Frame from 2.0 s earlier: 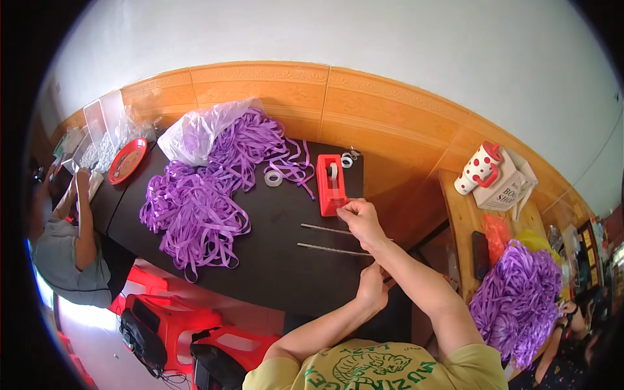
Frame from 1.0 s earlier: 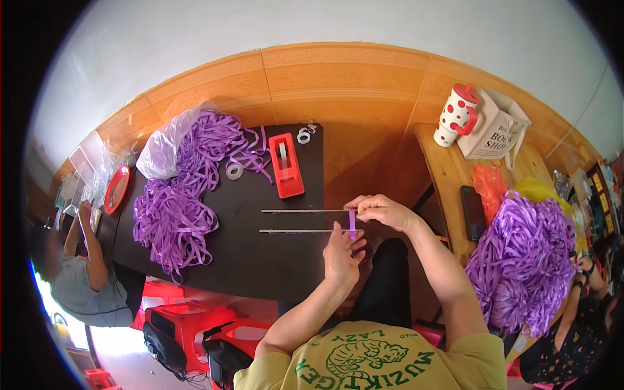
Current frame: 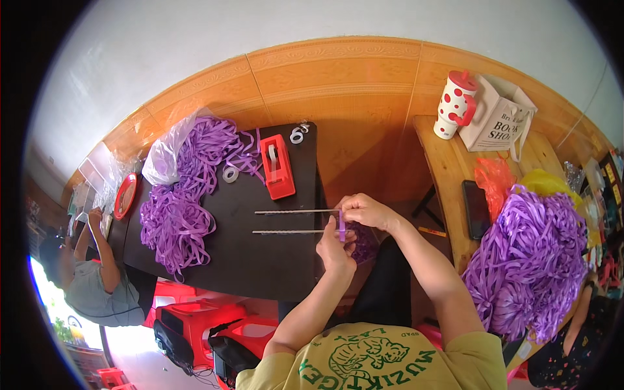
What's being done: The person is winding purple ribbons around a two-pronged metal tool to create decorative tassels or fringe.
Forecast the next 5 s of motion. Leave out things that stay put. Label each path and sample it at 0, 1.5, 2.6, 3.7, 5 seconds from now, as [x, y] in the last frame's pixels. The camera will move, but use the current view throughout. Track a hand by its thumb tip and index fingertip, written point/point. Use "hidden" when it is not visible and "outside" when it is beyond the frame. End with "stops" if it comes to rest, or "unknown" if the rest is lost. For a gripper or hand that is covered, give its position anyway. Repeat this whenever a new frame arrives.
left hand: [330, 218]/[339, 231] [334, 217]/[341, 225] [342, 227]/[345, 229] stops
right hand: [345, 217]/[353, 221] [354, 220]/[353, 222] [341, 223]/[337, 224] [339, 216]/[336, 218] [349, 220]/[349, 222]

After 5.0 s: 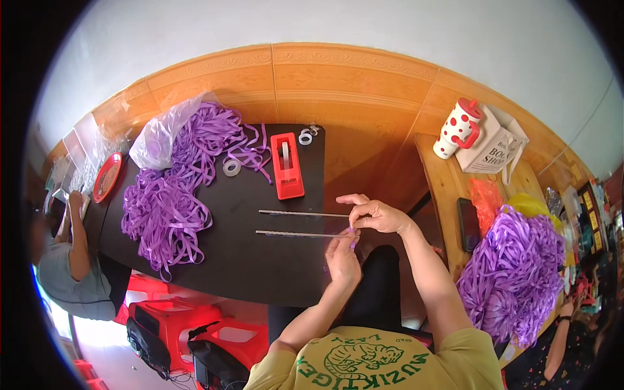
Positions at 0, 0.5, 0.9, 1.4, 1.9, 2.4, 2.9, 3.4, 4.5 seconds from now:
purple ribbon: [352, 237] [350, 231] [349, 232] [349, 230] [352, 231] [379, 226] hidden hidden hidden
left hand: [350, 233]/[351, 230] [347, 235]/[349, 233] [347, 235]/[349, 235] [348, 239]/[353, 242] [377, 294]/[378, 300] [318, 320]/[325, 323] [274, 304]/[279, 303] [191, 200]/[184, 182] [132, 65]/[138, 57]
right hand: [355, 226]/[355, 229] [364, 224]/[362, 226] [353, 226]/[343, 219] [355, 223]/[347, 223] [350, 224]/[354, 213] [377, 220]/[382, 213] [357, 249]/[359, 244] [376, 262]/[375, 260] [369, 260]/[368, 257]

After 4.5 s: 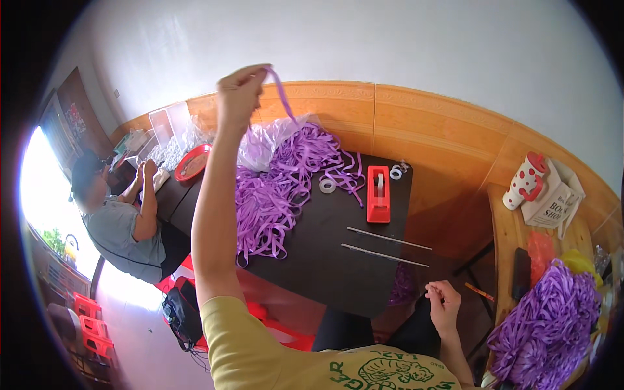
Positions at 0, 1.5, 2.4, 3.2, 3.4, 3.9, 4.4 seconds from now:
purple ribbon: [282, 96] [435, 291] [430, 290] [416, 278] [416, 275] [411, 285] [412, 287]
left hand: [265, 75]/[270, 70] [430, 293]/[430, 292] [420, 286]/[421, 289] [375, 245]/[378, 251] [371, 245]/[372, 253] [381, 248]/[388, 251] [386, 254]/[394, 252]
right hand: [432, 288]/[432, 285] [434, 300]/[436, 284] [445, 286]/[446, 278] [462, 282]/[454, 285] [463, 285]/[455, 289] [447, 297]/[439, 301] [445, 301]/[437, 306]

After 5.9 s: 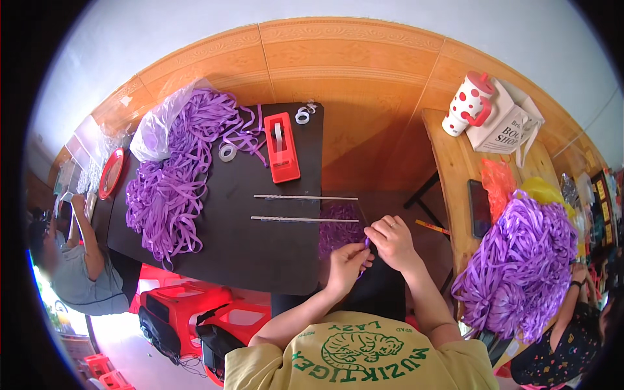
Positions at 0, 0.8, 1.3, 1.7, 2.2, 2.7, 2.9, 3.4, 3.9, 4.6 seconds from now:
purple ribbon: [367, 249] [348, 209] [345, 218] [347, 223] [342, 224] [342, 231] [341, 230] [347, 226] [346, 251] [348, 229]
left hand: [366, 251]/[369, 246] [348, 218]/[351, 215] [346, 235]/[349, 234] [345, 240]/[347, 241] [343, 249]/[344, 249] [340, 265]/[338, 260] [341, 265]/[338, 262] [348, 242]/[346, 239] [345, 223]/[347, 219] [350, 230]/[355, 225]
right hand: [373, 239]/[369, 233] [349, 200]/[347, 194] [346, 235]/[345, 232] [341, 252]/[341, 251] [342, 259]/[339, 254] [342, 261]/[339, 259] [340, 262]/[339, 259] [340, 280]/[337, 274] [342, 302]/[339, 294] [341, 298]/[339, 292]

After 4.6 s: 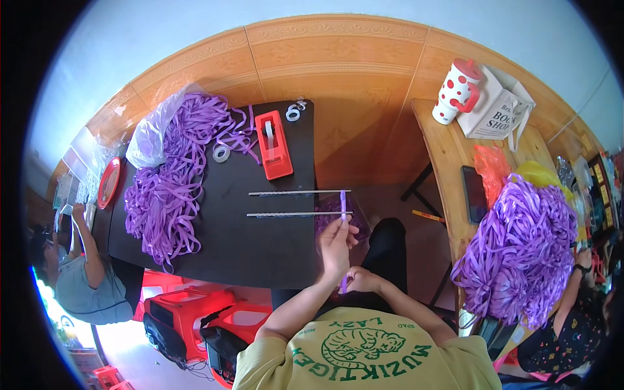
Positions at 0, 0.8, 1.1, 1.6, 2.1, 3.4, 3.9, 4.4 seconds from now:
purple ribbon: [344, 222] [343, 233] [333, 217] [338, 173] [340, 191] [334, 217] [335, 223] [343, 225]
left hand: [345, 222]/[350, 217] [343, 232]/[352, 234] [328, 201]/[337, 196] [365, 256]/[370, 254] [340, 203]/[335, 190] [337, 200]/[339, 196] [341, 236]/[344, 234] [345, 250]/[350, 248]
right hand: [342, 293]/[340, 286] [354, 221]/[351, 211] [344, 215]/[343, 210] [339, 180]/[334, 180] [343, 193]/[339, 193] [335, 254]/[334, 244] [340, 271]/[336, 261] [362, 240]/[358, 229]

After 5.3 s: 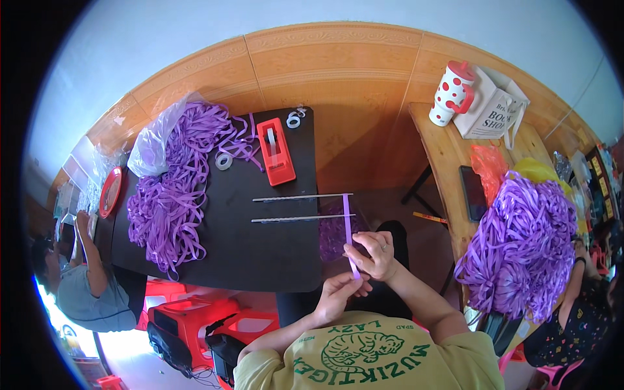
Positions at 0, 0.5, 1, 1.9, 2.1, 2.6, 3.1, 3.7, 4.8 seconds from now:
purple ribbon: [348, 232] [347, 195] [346, 196] [342, 208] [343, 209] [345, 209] [345, 210] [347, 210] hidden
left hand: [358, 280]/[367, 280] [350, 244]/[353, 239] [342, 214]/[336, 202] [342, 215]/[347, 210] [341, 217]/[347, 211] [342, 221]/[348, 211] [329, 217]/[350, 216] [327, 211]/[353, 213] [338, 216]/[353, 207]
right hand: [352, 255]/[348, 246] [348, 187]/[347, 187] [340, 182]/[343, 191] [347, 230]/[346, 220] [345, 227]/[346, 222] [349, 227]/[344, 229] [347, 227]/[342, 230] [365, 194]/[362, 194] [276, 153]/[278, 154]

